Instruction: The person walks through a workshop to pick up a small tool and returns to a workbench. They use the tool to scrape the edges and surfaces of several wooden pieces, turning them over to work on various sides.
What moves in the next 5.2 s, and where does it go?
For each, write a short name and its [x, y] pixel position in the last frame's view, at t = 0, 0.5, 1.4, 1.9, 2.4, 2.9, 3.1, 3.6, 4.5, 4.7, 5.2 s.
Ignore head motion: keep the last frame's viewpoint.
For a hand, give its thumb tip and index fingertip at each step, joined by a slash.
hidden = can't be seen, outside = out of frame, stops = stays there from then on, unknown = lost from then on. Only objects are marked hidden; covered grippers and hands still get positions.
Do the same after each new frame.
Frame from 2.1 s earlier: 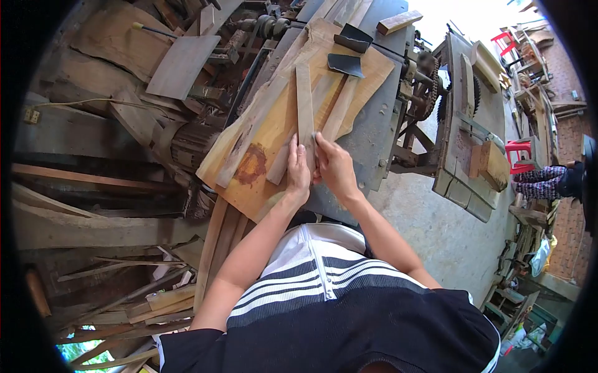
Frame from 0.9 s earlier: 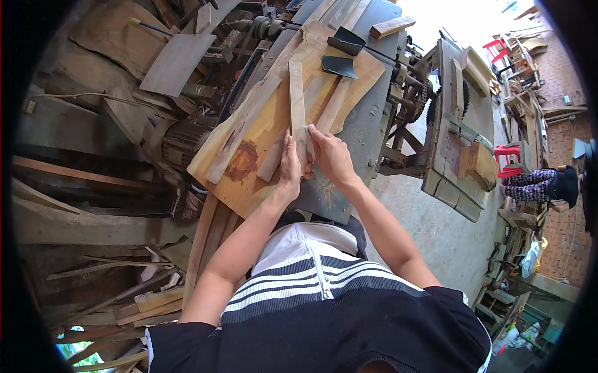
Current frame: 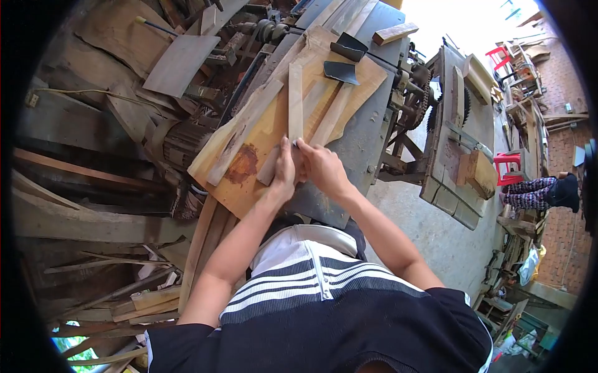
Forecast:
pale wooden strip: [295, 119] [299, 129] [283, 152] [283, 149] [284, 142] [282, 142] [282, 142] [281, 132] [277, 139] stops
small metal scraper knife: [299, 145] [314, 132] [304, 135] [314, 120] [288, 142] [318, 113] [308, 125] [290, 124] [321, 106] [281, 137] [308, 115]
left hand: [282, 137]/[295, 144] [287, 151]/[295, 147] [260, 179]/[265, 162] [256, 176]/[262, 160] [254, 170]/[260, 156] [250, 169]/[257, 155] [248, 170]/[257, 156] [252, 154]/[259, 144] unknown
right hand: [305, 162]/[303, 140] [318, 139]/[314, 126] [310, 146]/[299, 126] [317, 129]/[309, 110] [308, 152]/[288, 135] [322, 129]/[310, 110] [315, 139]/[302, 118] [299, 136]/[285, 116] [322, 118]/[312, 100] [295, 144]/[278, 128] [313, 127]/[302, 108]

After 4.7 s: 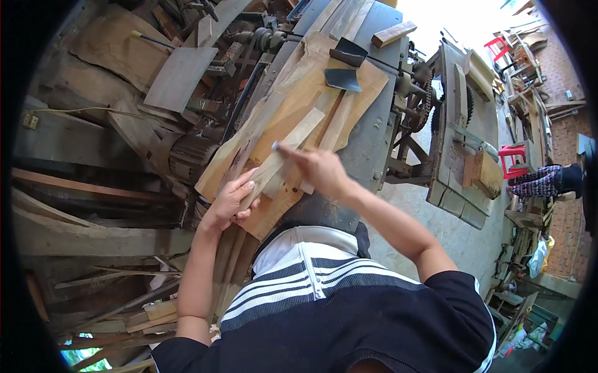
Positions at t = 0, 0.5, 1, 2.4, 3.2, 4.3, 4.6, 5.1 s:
pale wooden strip: [281, 156] [283, 153] [284, 155] [285, 139] [298, 145] [306, 142] [310, 139] [306, 142]
small metal scraper knife: [286, 152] [311, 127] [323, 118] [311, 126] [312, 111] [286, 163] [295, 157] [311, 143]
left hand: [252, 183]/[259, 170] [253, 183]/[260, 170] [254, 184]/[260, 170] [270, 163]/[281, 155] [254, 162]/[276, 155] [262, 171]/[280, 156] [266, 173]/[284, 160] [259, 169]/[277, 160]
right hand: [300, 159]/[283, 144] [317, 139]/[305, 120] [328, 127]/[317, 109] [299, 136]/[294, 128] [307, 128]/[316, 102] [300, 185]/[288, 159] [307, 180]/[295, 157] [316, 158]/[311, 139]

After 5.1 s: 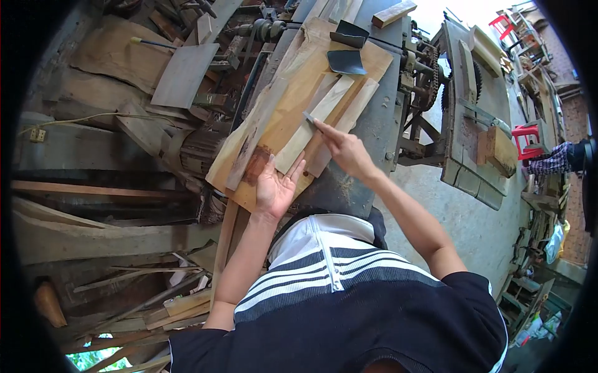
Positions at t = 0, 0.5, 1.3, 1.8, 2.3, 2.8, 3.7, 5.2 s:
pale wooden strip: [312, 124] [312, 121] [298, 131] [288, 132] [287, 134] [287, 132] [284, 134] [273, 142]
small metal scraper knife: [318, 125] [284, 153] [305, 127] [291, 135] [316, 116] [308, 126] [334, 117] [335, 136]
left hand: [267, 154]/[284, 145] [265, 154]/[281, 143] [274, 152]/[276, 139] [255, 157]/[257, 138] [250, 164]/[245, 139] [248, 160]/[244, 137] [245, 161]/[238, 138] [209, 124]/[215, 112]
right hand: [324, 140]/[317, 121] [307, 166]/[290, 145] [317, 145]/[306, 120] [310, 152]/[294, 127] [331, 137]/[318, 112] [323, 147]/[307, 120] [340, 131]/[332, 111] [324, 156]/[319, 133]

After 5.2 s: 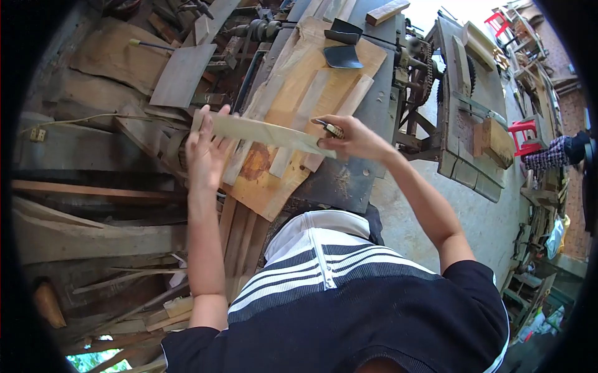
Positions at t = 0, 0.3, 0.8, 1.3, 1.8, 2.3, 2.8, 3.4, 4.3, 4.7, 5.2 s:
pale wooden strip: [269, 134] [291, 111] [284, 136] [284, 137] [284, 138] [282, 146] [283, 141] [272, 130] [278, 114] stops
pale wooden strip: [300, 119] [300, 119] [300, 119] [300, 119] [300, 119] [300, 119] [300, 119] [300, 119] [313, 114] [301, 119] [296, 121]
small metal scraper knife: [330, 128] [317, 136] [292, 144] [283, 140] [298, 116] [307, 120] [295, 127] [346, 97] [292, 130] [303, 125] [339, 100]
left hand: [207, 117]/[212, 106] [298, 144]/[305, 136] [258, 154]/[275, 152] [259, 157]/[273, 154] [257, 157]/[270, 153] [252, 166]/[265, 159] [258, 159]/[269, 151] [254, 154]/[265, 148] [273, 154]/[275, 145] [260, 151]/[260, 143] [264, 154]/[260, 141]
right hand: [319, 147]/[314, 125] [305, 149]/[304, 135] [308, 158]/[292, 136] [298, 152]/[282, 131] [311, 126]/[298, 113] [321, 133]/[309, 116] [311, 140]/[294, 118] [338, 96]/[329, 90] [314, 153]/[297, 124] [316, 139]/[303, 117] [344, 108]/[336, 93]

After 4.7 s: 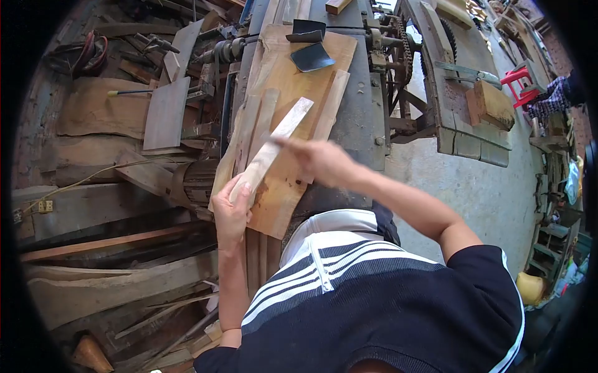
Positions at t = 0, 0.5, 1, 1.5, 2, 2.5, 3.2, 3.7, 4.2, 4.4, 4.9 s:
pale wooden strip: [271, 149] [269, 151] [269, 159] [268, 160] [266, 157] [265, 156] [264, 157] [263, 159] [262, 154] [294, 114] [295, 114]
small metal scraper knife: [285, 143] [317, 105] [309, 117] [275, 143] [268, 158] [302, 110] [305, 110] [276, 143] [257, 187] [295, 156] [322, 125]
left hand: [247, 183]/[247, 174] [251, 185]/[246, 171] [241, 188]/[259, 190] [247, 191]/[260, 183] [244, 190]/[253, 177] [241, 191]/[253, 179] [239, 186]/[251, 173] [212, 183]/[228, 164] [216, 180]/[238, 163] [235, 170]/[250, 158] [290, 160]/[273, 146]
right hand: [301, 154]/[283, 135] [324, 112]/[313, 99] [309, 124]/[302, 112] [289, 158]/[273, 139] [293, 166]/[268, 149] [306, 115]/[288, 98] [310, 117]/[299, 103] [296, 160]/[276, 135] [280, 200]/[257, 183] [305, 166]/[292, 153] [328, 133]/[323, 122]

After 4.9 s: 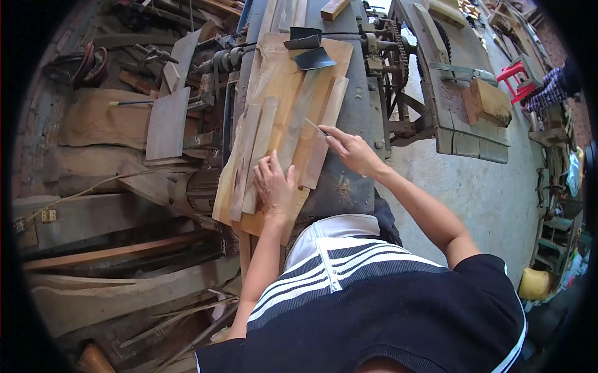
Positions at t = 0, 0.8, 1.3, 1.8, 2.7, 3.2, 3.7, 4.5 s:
pale wooden strip: [295, 121] [275, 154] [273, 157] [283, 149] [284, 145] [299, 117] [310, 147] [261, 159]
small metal scraper knife: [322, 131] [266, 180] [305, 137] [277, 170] [292, 149] [288, 149] [337, 147] [247, 192]
left hand: [291, 166]/[275, 154] [226, 181]/[237, 167] [227, 185]/[238, 171] [247, 186]/[257, 173] [242, 179]/[258, 161] [263, 178]/[270, 169] [270, 158]/[293, 158] [225, 197]/[238, 185]
right hand: [328, 139]/[323, 128] [289, 189]/[266, 165] [315, 153]/[297, 131] [291, 187]/[273, 166] [302, 162]/[288, 142] [297, 160]/[283, 145] [335, 166]/[320, 141] [274, 201]/[246, 180]

